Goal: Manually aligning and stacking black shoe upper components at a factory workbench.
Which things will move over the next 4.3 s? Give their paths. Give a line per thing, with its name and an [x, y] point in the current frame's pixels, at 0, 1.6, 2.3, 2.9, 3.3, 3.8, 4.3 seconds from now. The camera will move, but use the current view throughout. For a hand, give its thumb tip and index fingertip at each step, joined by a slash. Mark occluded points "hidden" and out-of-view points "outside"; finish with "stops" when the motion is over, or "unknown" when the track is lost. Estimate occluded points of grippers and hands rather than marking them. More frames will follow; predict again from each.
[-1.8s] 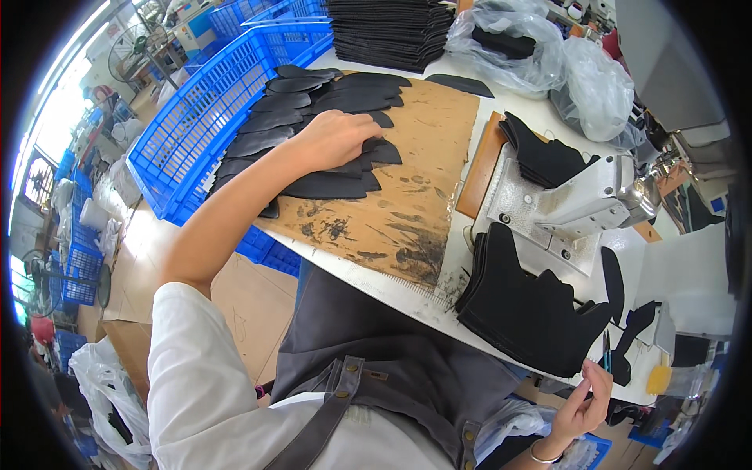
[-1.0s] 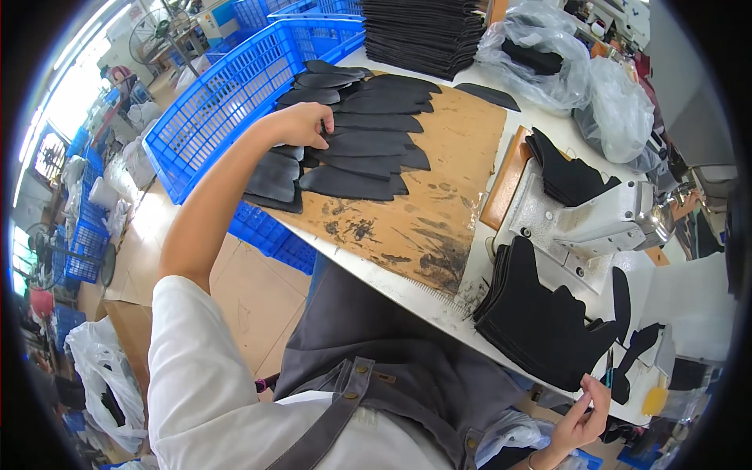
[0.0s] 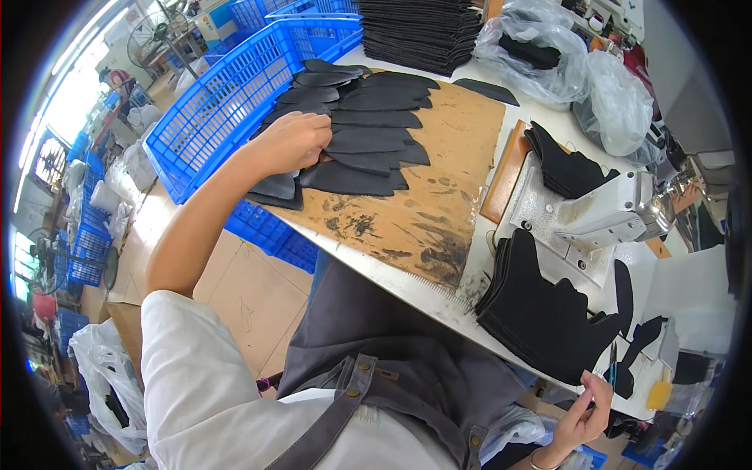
black half-moon reinforcement piece: [347, 180] [361, 184] [482, 248] [588, 306] [556, 371] [559, 300] [542, 341]
curled black reinforcement piece: hidden hidden [435, 270] [427, 244] stops
left hand: [317, 151]/[320, 144] [312, 150]/[318, 120] [456, 317]/[457, 230] [388, 261]/[421, 237] [466, 272]/[488, 229] [578, 329]/[576, 312] [550, 339]/[538, 326]
right hand: [590, 391]/[592, 377] [399, 180]/[376, 165] [462, 275]/[478, 255] [594, 335]/[606, 314] [574, 389]/[586, 358] [564, 361]/[620, 302] [574, 347]/[574, 340]

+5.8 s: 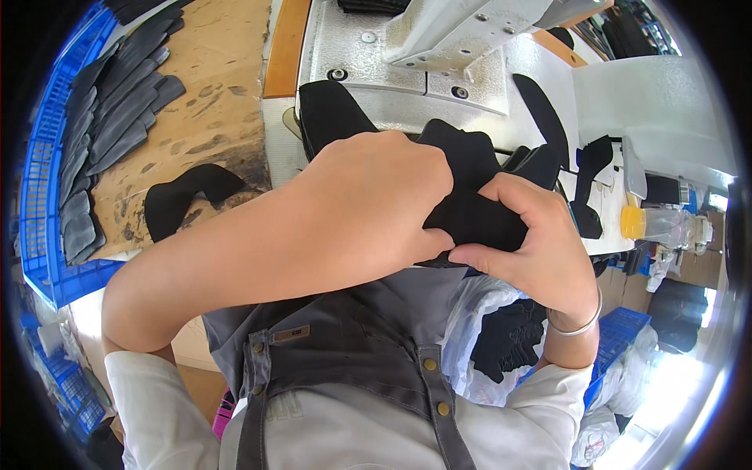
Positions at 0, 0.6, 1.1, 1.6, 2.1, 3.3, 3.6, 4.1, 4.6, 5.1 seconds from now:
black half-moon reinforcement piece: [468, 221] [444, 223] [479, 221] [458, 222] [453, 220] [484, 241] [511, 243] hidden hidden hidden
curled black reinforcement piece: [188, 190] [188, 190] [188, 190] [188, 190] [188, 190] [188, 190] [188, 190] [188, 190] [197, 194] [142, 216]
black scalloped shoe upper: [463, 159] [463, 159] [463, 159] [463, 159] [463, 159] [465, 185] [487, 178] outside outside outside
left hand: [436, 241]/[405, 203] [410, 214]/[368, 194] [407, 254]/[434, 210] [395, 268]/[448, 242] [388, 260]/[443, 241] [490, 291]/[529, 180] [419, 216]/[483, 99] outside [210, 213]/[203, 191] [155, 217]/[152, 186]
right hand: [461, 256]/[483, 207] [465, 254]/[485, 206] [462, 250]/[481, 203] [505, 226]/[528, 233] [503, 238]/[524, 237] [535, 239]/[581, 199] [597, 264]/[627, 189] [514, 281]/[518, 248] [417, 314]/[413, 303] [291, 337]/[272, 303]

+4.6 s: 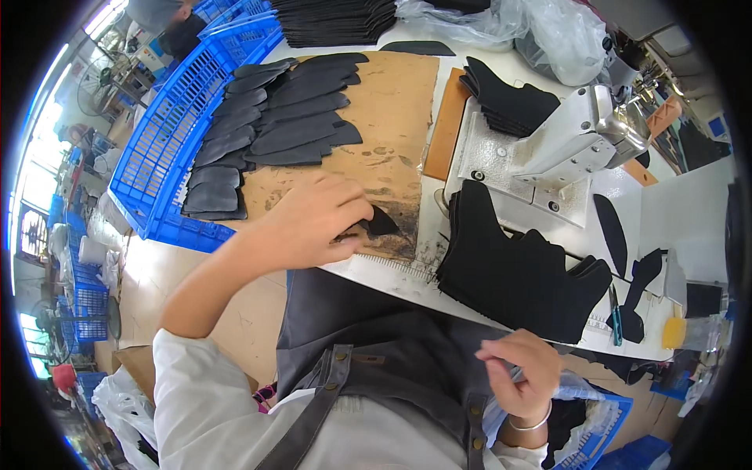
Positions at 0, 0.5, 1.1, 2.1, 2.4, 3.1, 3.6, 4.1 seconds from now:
curled black reinforcement piece: [369, 221] [340, 216] [451, 347] [536, 302] [531, 302] [530, 300] [518, 297] [518, 300]
left hand: [359, 238]/[360, 220] [326, 221]/[334, 200] [431, 367]/[467, 319] [511, 310]/[487, 268] [509, 312]/[490, 271] [504, 303]/[486, 271] [489, 289]/[470, 267] [493, 293]/[476, 270]
right hand: [487, 357]/[489, 344] [397, 343]/[395, 314] [461, 361]/[470, 355] [532, 329]/[555, 318] [531, 328]/[556, 317] [522, 329]/[560, 307] stops

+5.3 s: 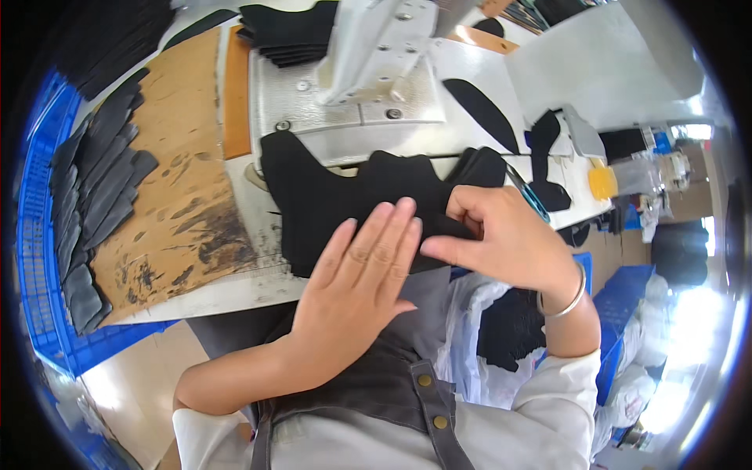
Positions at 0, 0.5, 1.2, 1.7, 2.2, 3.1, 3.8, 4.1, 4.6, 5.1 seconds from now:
black scalloped shoe upper: [370, 194] [370, 194] [370, 194] [400, 206] [138, 38] [278, 44] [301, 23] stops
row of overlapping dark grey pieces: [114, 164] [114, 164] [114, 164] [114, 164] [114, 164] [114, 164] [114, 164] [103, 153] [108, 153] [103, 136]
left hand: [401, 310]/[409, 226] [390, 305]/[432, 248] [383, 283]/[430, 248] [390, 295]/[386, 215] [85, 138]/[102, 37] [302, 80]/[328, 44] [92, 159]/[87, 160] [133, 221]/[129, 167] [120, 221]/[114, 196] [107, 176]/[101, 166]
right hand: [435, 248]/[470, 232] [458, 247]/[482, 246] [461, 248]/[489, 241] [452, 255]/[451, 214] [470, 222]/[489, 179] [478, 212]/[478, 195] [492, 202]/[485, 188] [493, 203]/[485, 190] [492, 206]/[486, 194] [511, 227]/[512, 201]

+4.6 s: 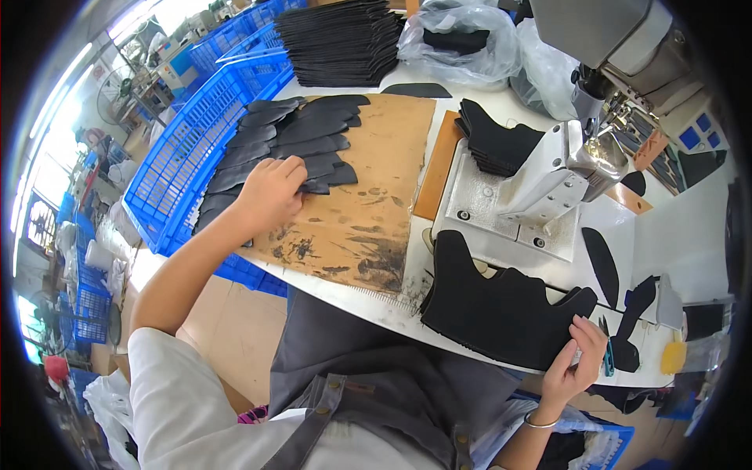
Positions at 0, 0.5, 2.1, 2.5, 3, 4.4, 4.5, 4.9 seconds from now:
row of overlapping dark grey pieces: [315, 143] [315, 130] [367, 170] [348, 196] stops
left hand: [295, 195]/[302, 175] [306, 159]/[306, 149] [263, 167]/[265, 164] [330, 192]/[340, 186] [326, 191]/[331, 166] [497, 335]/[467, 304] [497, 334]/[466, 300] [498, 340]/[469, 305]
right hand: [573, 338]/[573, 327] [577, 354]/[585, 333] [431, 208]/[426, 202] [379, 233]/[387, 203] [351, 143]/[361, 147] [522, 352]/[540, 328] [521, 354]/[539, 333] [522, 357]/[539, 337]

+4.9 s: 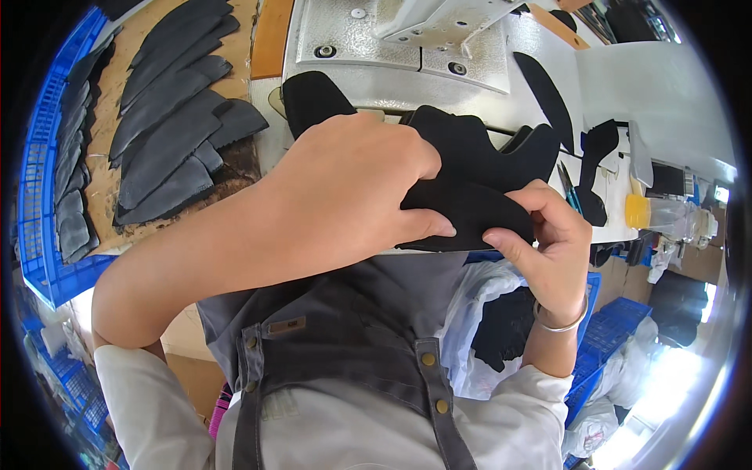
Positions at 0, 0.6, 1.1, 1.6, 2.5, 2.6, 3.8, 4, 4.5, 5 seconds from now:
black half-moon reinforcement piece: [461, 214] [458, 213] [457, 213] [440, 213] [447, 207] [448, 207] [470, 219] [470, 229] [474, 228] [483, 204]
black scalloped shoe upper: [458, 153] [458, 153] [458, 153] [458, 153] [458, 153] [458, 153] [429, 169] [448, 189] [451, 182] [445, 145]
left hand: [442, 225]/[380, 185] [441, 229]/[387, 188] [416, 224]/[373, 192] [392, 213]/[352, 195] [409, 276]/[472, 209] [407, 276]/[470, 213] [419, 298]/[504, 261] [436, 285]/[481, 180] [441, 267]/[486, 151] [408, 253]/[513, 115]
right hand: [481, 239]/[497, 207] [483, 239]/[498, 207] [453, 245]/[490, 166] [457, 243]/[490, 160] [499, 217]/[508, 190] [499, 217]/[508, 189] [513, 224]/[547, 180] [485, 248]/[512, 183] [494, 260]/[505, 183] [496, 269]/[542, 160]

